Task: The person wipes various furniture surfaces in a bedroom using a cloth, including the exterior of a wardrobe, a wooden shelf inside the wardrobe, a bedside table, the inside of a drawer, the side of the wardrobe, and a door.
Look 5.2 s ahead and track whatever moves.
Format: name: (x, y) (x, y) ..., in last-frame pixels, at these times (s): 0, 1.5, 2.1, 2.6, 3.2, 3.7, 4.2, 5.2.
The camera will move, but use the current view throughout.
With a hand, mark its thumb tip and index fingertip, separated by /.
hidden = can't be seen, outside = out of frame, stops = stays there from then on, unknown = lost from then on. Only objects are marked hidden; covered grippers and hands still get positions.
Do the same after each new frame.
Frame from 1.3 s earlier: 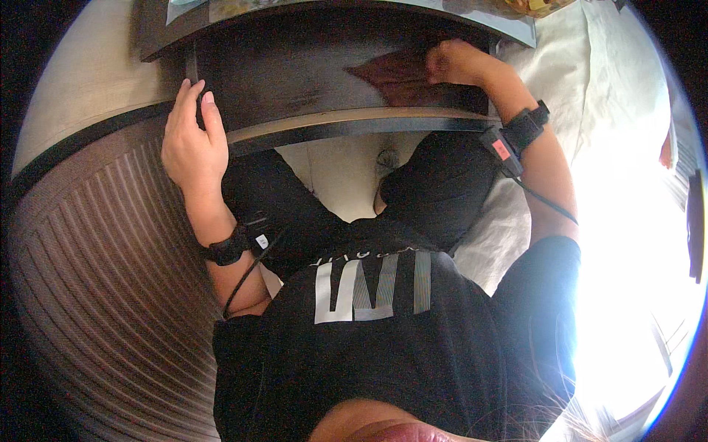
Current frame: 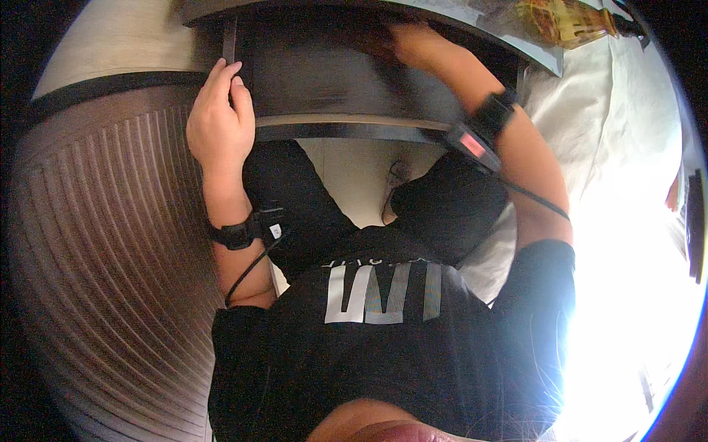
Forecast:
brown cleaning cloth: (374, 40) (449, 68) (287, 77) (481, 95) (466, 124) (431, 76) (412, 73) (300, 61)
upper wooden nightstand drawer: (354, 83) (377, 80) (377, 80) (382, 86) (385, 55) (398, 41) stops
left hand: (237, 75)/(236, 60) (224, 77)/(209, 63) (213, 92)/(190, 69) (333, 141)/(324, 126) (321, 35)/(316, 36) (312, 59)/(306, 51) (343, 60)/(343, 59) (245, 87)/(246, 78)
right hand: (383, 50)/(385, 29) (462, 84)/(466, 61) (320, 103)/(318, 95) (512, 122)/(509, 110) (493, 128)/(489, 125) (457, 77)/(458, 74) (432, 70)/(434, 66) (324, 52)/(315, 48)

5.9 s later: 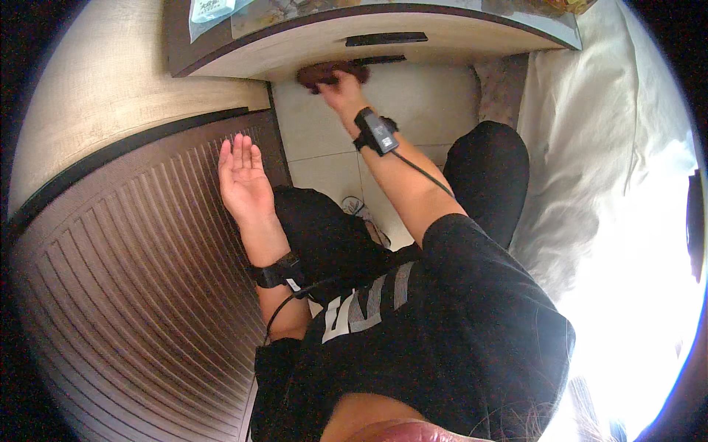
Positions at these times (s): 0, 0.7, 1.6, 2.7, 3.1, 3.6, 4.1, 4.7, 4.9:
brown cleaning cloth: (330, 74) (345, 81) (448, 72) (414, 76) (381, 66) (293, 102) (339, 81) (377, 72) (327, 86)
lower wooden nightstand drawer: (378, 60) (344, 72) (356, 104) (319, 95) (311, 94) (331, 86) (309, 97) (302, 101) (302, 101)
left hand: (223, 153)/(228, 137) (244, 127)/(250, 117) (239, 134)/(213, 140) (276, 141)/(269, 119) (255, 141)/(238, 123) (250, 160)/(245, 132) (254, 164)/(248, 131) (255, 171)/(249, 141) (259, 169)/(253, 138)
right hand: (316, 83)/(320, 73) (353, 64)/(357, 58) (450, 113)/(445, 91) (428, 86)/(420, 73) (379, 79)/(384, 70) (287, 115)/(288, 112) (329, 74)/(333, 71) (362, 92)/(364, 64) (297, 111)/(282, 99)

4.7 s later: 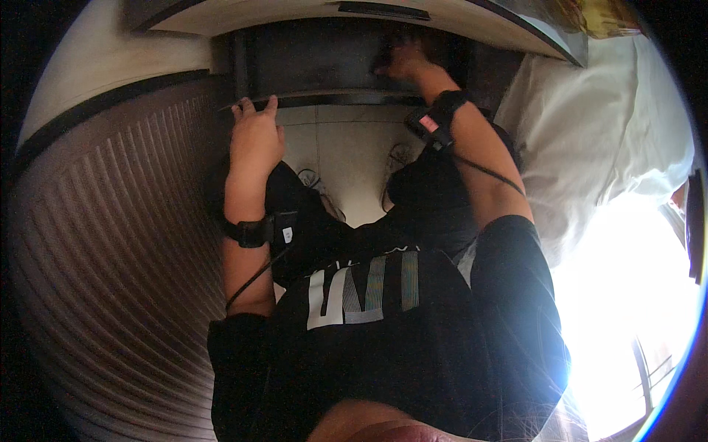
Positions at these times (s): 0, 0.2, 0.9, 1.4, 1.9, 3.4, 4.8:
brown cleaning cloth: (404, 53) (352, 53) (298, 32) (277, 55) (324, 67) (476, 95) hidden
lower wooden nightstand drawer: (352, 66) (352, 66) (368, 61) (368, 64) (353, 70) (357, 33) (357, 33)
left hand: (272, 125)/(271, 92) (276, 124)/(276, 90) (286, 124)/(286, 92) (284, 128)/(284, 94) (281, 135)/(273, 105) (276, 48)/(243, 40) unknown
right hand: (385, 68)/(392, 41) (315, 71)/(301, 55) (273, 26)/(283, 10) (277, 56)/(270, 36) (358, 76)/(358, 71) (506, 94)/(487, 87) unknown

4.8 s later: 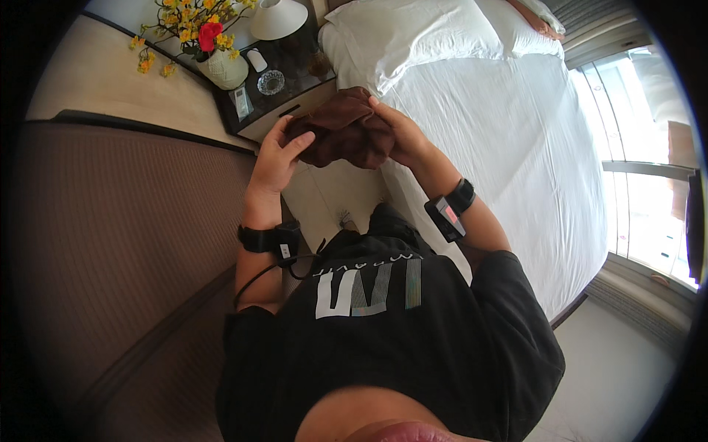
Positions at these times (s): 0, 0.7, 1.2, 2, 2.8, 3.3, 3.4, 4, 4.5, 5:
brown cleaning cloth: (343, 130) (375, 215) (350, 282) (342, 335) (404, 388) (373, 433) (373, 432) (371, 440) outside (374, 432)
left hand: (308, 128)/(309, 112) (336, 213)/(324, 194) (354, 288)/(341, 263) (350, 394)/(315, 358) (402, 399)/(372, 382) (380, 439)/(371, 434) (380, 437)/(367, 434) outside outside outside
right hand: (377, 95)/(349, 104) (420, 179)/(396, 181) (360, 276)/(342, 260) (376, 288)/(359, 261) (404, 388)/(384, 380) (381, 428)/(363, 420) (385, 431)/(369, 424) outside/(357, 438) outside (378, 433)/(377, 432)

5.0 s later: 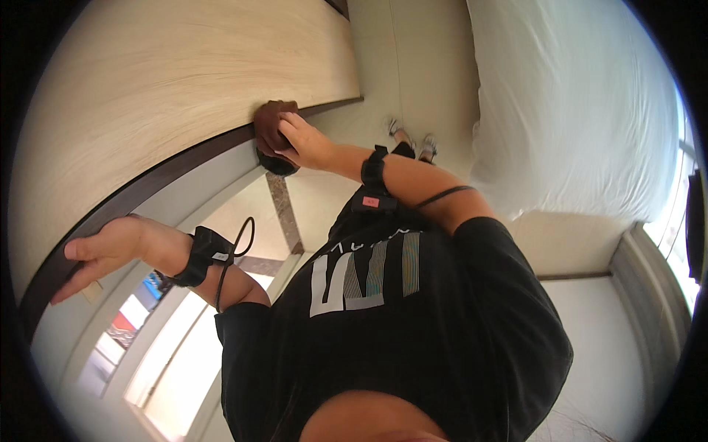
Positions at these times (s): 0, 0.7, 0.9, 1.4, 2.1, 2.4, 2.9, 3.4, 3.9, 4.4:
brown cleaning cloth: (273, 130) (341, 101) (340, 109) (351, 113) (303, 130) (359, 111) (354, 92) (348, 94) (425, 221) (247, 439)
right hand: (281, 150)/(277, 127) (339, 114)/(346, 101) (336, 116)/(345, 104) (349, 118)/(354, 106) (318, 124)/(324, 113) (371, 102)/(368, 93) (387, 82)/(379, 73) (401, 110)/(396, 83) (459, 241)/(458, 230) (250, 421)/(243, 440)

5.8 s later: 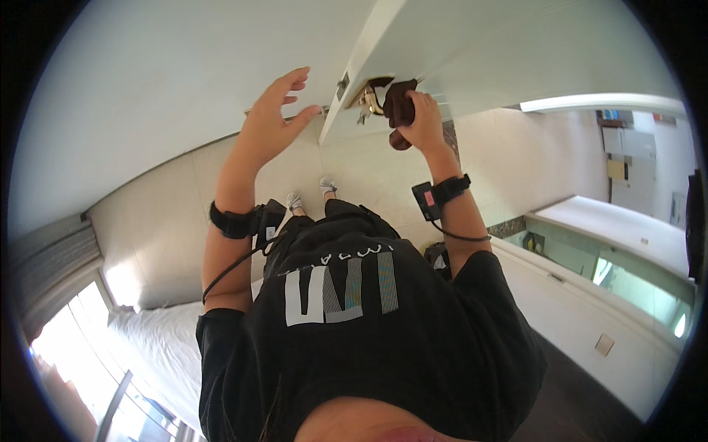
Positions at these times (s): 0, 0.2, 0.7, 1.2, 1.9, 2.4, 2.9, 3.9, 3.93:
brown cleaning cloth: (399, 108) (419, 152) (431, 231) (452, 271) (443, 280) (465, 258) (467, 234) (539, 233) (537, 245)
white door with metal handle: (498, 61) (511, 87) (543, 191) (545, 253) (509, 267) (519, 283) (527, 276) (562, 282) (564, 279)
left hand: (313, 101)/(308, 66) (368, 147)/(369, 103) (416, 213)/(428, 196) (428, 262)/(451, 237) (442, 288)/(444, 280) (443, 273)/(465, 266) (469, 231)/(473, 222) (529, 258)/(545, 241) (523, 267)/(541, 258)
right hand: (401, 115)/(406, 91) (417, 158)/(430, 139) (445, 223)/(463, 208) (464, 262)/(480, 251) (421, 302)/(448, 295) (513, 319)/(526, 298) (510, 317)/(515, 289) (509, 338)/(514, 322) (508, 339)/(513, 324)

